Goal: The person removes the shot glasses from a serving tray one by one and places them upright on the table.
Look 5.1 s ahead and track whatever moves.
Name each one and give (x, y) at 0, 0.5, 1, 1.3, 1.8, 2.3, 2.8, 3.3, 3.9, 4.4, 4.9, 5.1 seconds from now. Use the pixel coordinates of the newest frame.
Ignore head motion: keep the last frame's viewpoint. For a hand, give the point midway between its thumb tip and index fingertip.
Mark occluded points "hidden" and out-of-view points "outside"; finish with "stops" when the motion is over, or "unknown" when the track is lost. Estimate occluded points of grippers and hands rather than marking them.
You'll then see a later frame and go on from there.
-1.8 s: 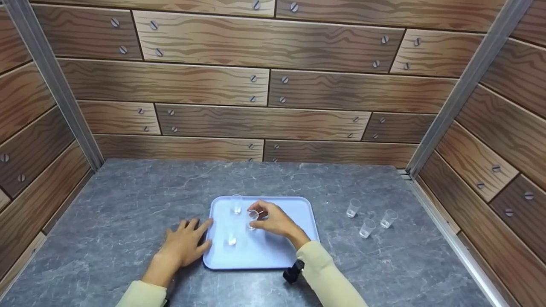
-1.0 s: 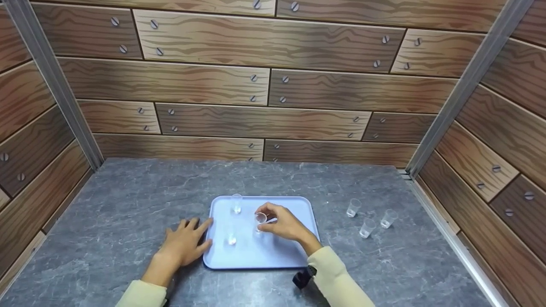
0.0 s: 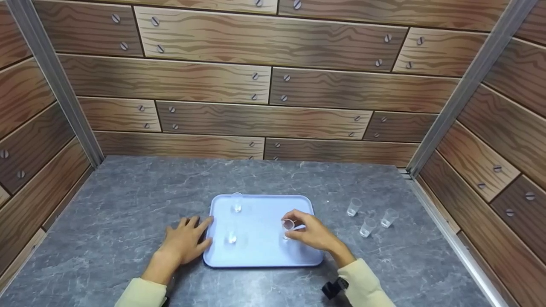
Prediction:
clear shot glass: (288, 230) (307, 233) (322, 237) (331, 237) (344, 239) (354, 240) (366, 243) (381, 243) (393, 244) (401, 244) stops
right hand: (291, 230) (311, 232) (325, 235) (333, 236) (346, 237) (355, 237) (367, 239) (382, 239) (394, 240) (402, 241) stops

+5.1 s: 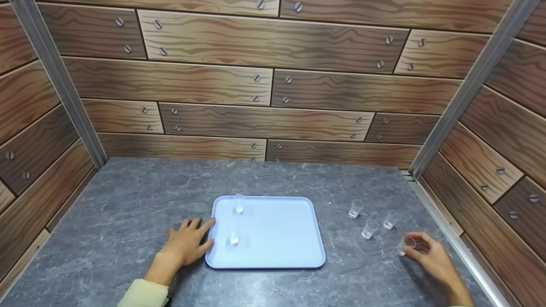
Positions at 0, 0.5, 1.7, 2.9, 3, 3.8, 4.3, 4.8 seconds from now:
right hand: (408, 244) (408, 241) (342, 243) (282, 234) (278, 233) (248, 230) (240, 232) (245, 233)

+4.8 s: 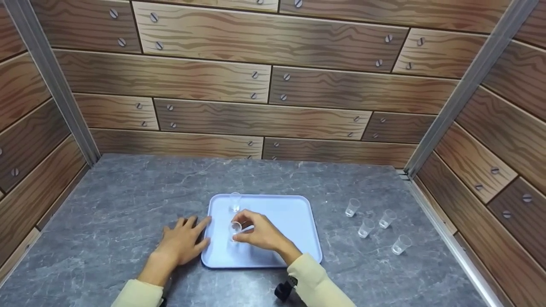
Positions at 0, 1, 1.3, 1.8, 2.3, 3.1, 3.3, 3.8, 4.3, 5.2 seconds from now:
clear shot glass: (235, 232) (297, 221) (310, 219) (319, 216) (328, 215) stops
right hand: (242, 232) (302, 221) (314, 219) (324, 215) (333, 213) (334, 217) (334, 216) (336, 206) (328, 206) (292, 216)

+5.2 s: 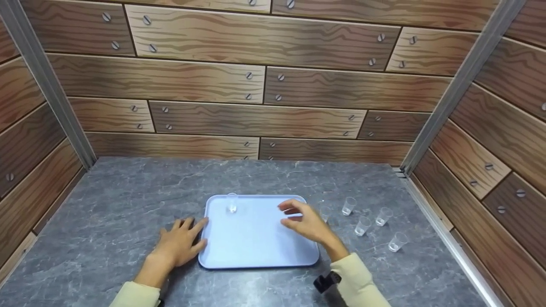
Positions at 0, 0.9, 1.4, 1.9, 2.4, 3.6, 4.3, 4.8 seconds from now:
clear shot glass: (232, 203) (232, 203) (232, 203) (232, 203) (232, 203) (274, 217) (323, 228) (331, 234)
right hand: (289, 216) (266, 209) (252, 205) (243, 201) (237, 204) (277, 218) (325, 227) (333, 233)

